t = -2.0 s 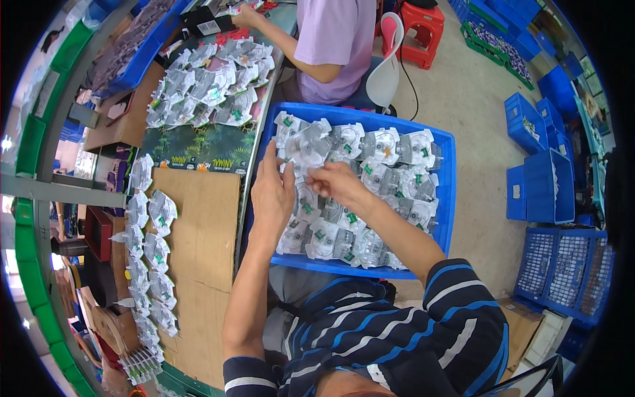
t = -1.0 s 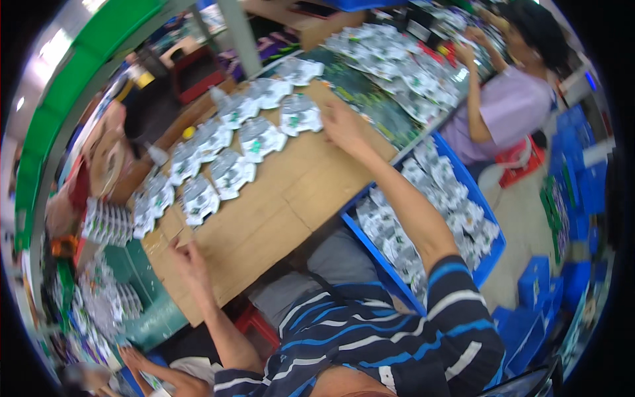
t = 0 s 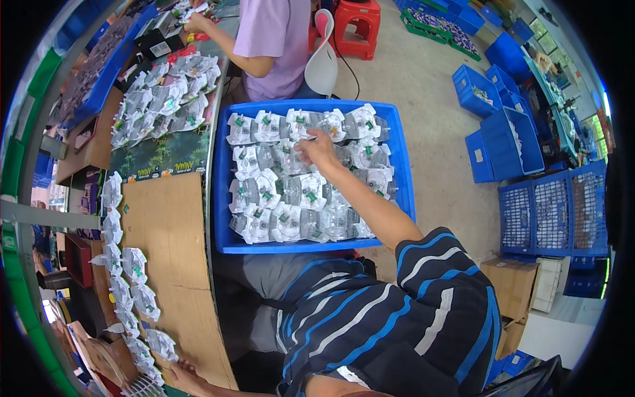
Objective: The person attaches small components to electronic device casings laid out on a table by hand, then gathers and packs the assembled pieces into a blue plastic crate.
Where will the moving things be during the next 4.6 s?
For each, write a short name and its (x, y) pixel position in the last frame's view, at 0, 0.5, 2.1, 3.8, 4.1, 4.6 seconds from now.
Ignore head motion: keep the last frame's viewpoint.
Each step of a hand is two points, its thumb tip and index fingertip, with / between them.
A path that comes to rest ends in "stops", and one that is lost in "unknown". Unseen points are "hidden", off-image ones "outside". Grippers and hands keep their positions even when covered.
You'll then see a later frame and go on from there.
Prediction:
white and grey plastic casing: (134, 264) (134, 264) (134, 264) (134, 264) (139, 265) (270, 159)
white and grey plastic casing: (162, 344) (228, 253) (318, 166) hidden hidden hidden
white and grey plastic casing: (149, 370) (149, 370) (149, 370) (149, 370) (149, 370) (164, 378)
left hand: (167, 358)/(172, 357) (221, 281)/(223, 279) (278, 259)/(262, 247) (170, 373)/(171, 377) (164, 384)/(172, 377) (177, 391)/(182, 388)
right hand: (304, 140)/(309, 132) (279, 240)/(270, 226) (342, 156)/(335, 150) (158, 231)/(157, 220) (149, 245)/(148, 242) (296, 170)/(283, 157)

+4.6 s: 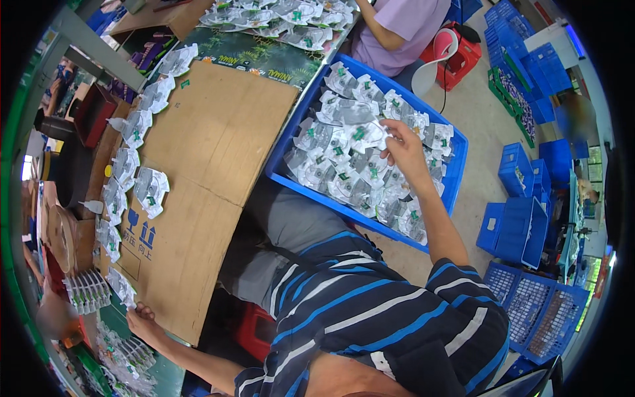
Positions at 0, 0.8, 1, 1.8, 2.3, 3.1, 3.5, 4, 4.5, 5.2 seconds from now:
white and grey plastic casing: (355, 119) (338, 115) stops
white and grey plastic casing: (151, 191) (151, 191) (151, 191) (151, 191) (151, 191) (271, 176) (423, 155) stops
white and grey plastic casing: (121, 287) (260, 178) (284, 166) (385, 141) (346, 116) (393, 138) stops
white and grey plastic casing: (108, 239) (108, 239) (108, 239) (108, 239) (108, 239) (116, 255) (132, 220) (335, 175) (443, 185) (437, 172)
left hand: (128, 306)/(134, 305) (230, 204)/(235, 198) (259, 182)/(264, 178) (342, 206)/(339, 195) (160, 242)/(160, 241) (118, 270)/(125, 271) (130, 246)/(136, 242) (311, 196)/(312, 197) (422, 225)/(416, 217) (391, 233)/(388, 228)
right hand: (382, 141)/(375, 124) (299, 147)/(300, 138) (319, 155)/(315, 146) (412, 136)/(410, 134) (351, 139)/(346, 133) (294, 160)/(290, 153) (442, 152)/(440, 147) (444, 158)/(445, 150) (458, 184)/(457, 180) (449, 167)/(448, 163)

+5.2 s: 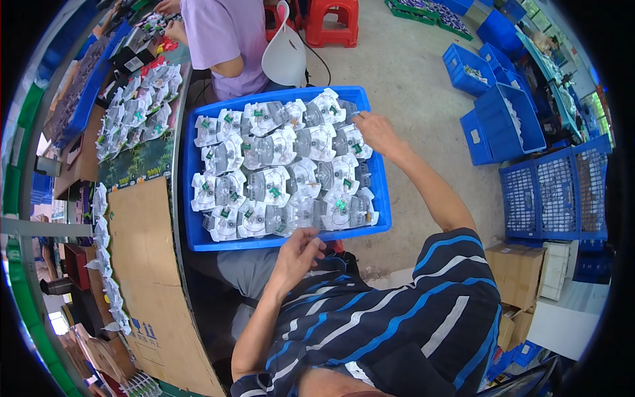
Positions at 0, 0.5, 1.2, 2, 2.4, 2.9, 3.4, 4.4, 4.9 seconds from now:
white and grey plastic casing: (120, 319) (120, 319) (120, 319) (124, 326) (149, 267) (247, 195) (280, 184) (274, 186) (271, 187)
white and grey plastic casing: (112, 295) (112, 295) (118, 298) (230, 220) (238, 191) stops
white and grey plastic casing: (104, 265) (104, 265) (104, 265) (104, 265) (104, 265) (104, 265) (104, 265) (104, 265) (225, 227)
left hand: (317, 240)/(317, 233) (202, 286)/(202, 276) (136, 339)/(143, 340) (133, 342)/(137, 337) (147, 292)/(153, 289) (219, 193)/(219, 190) (259, 177)/(263, 166) (115, 280)/(122, 282) (199, 236)/(200, 230)
right hand: (361, 126)/(358, 123) (304, 169)/(302, 164) (124, 285)/(129, 283) (255, 221)/(259, 226) (247, 209)/(243, 214) (263, 236)/(257, 237) (275, 256)/(268, 259) (245, 284)/(243, 284) (245, 251)/(245, 248)

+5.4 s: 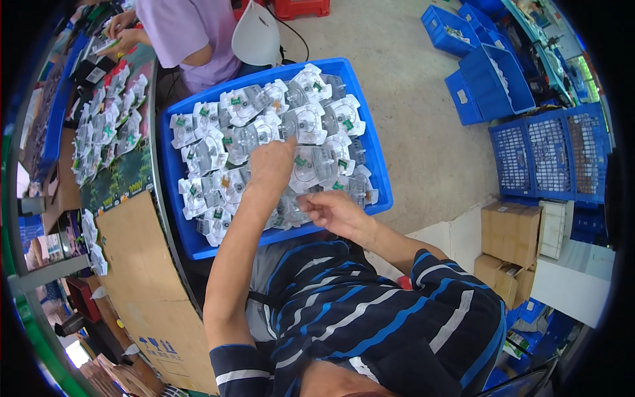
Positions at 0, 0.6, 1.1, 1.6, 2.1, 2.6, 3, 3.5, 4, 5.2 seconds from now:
white and grey plastic casing: (97, 259) (97, 259) (97, 259) (101, 257) (104, 267) (118, 274) (152, 267) (164, 257) (170, 251) (278, 214)
white and grey plastic casing: (89, 227) (89, 227) (89, 227) (94, 221) (102, 214) (213, 220) (201, 232) stops
small green component: hidden hidden (102, 244) (102, 244) (102, 244) (102, 244) (138, 235) (198, 221) (199, 237) (296, 214)
left hand: (285, 152)/(287, 146) (300, 168)/(295, 163) (213, 238)/(200, 228) (109, 263)/(107, 264) (114, 277)/(109, 275) (136, 292)/(129, 284) (172, 291)/(163, 281) (187, 273)/(178, 265) (197, 261)/(187, 258) (245, 231)/(220, 221)
right hand: (310, 194)/(302, 200) (302, 228)/(295, 230) (260, 267)/(258, 264) (94, 201)/(94, 189) (99, 188)/(100, 187) (211, 194)/(213, 193) (175, 222)/(166, 216) (174, 234)/(181, 229) (188, 247)/(192, 243) (298, 186)/(293, 184)

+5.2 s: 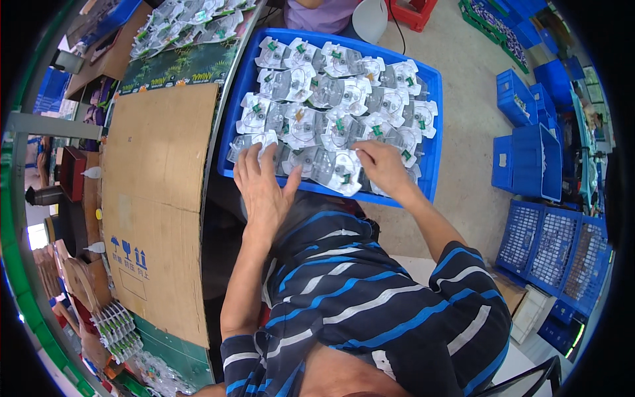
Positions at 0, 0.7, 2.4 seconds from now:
left hand: (297, 169)/(277, 147) (308, 142)/(290, 109) (254, 214)/(239, 204)
right hand: (362, 152)/(357, 149) (325, 174)/(333, 148) (289, 167)/(280, 146)

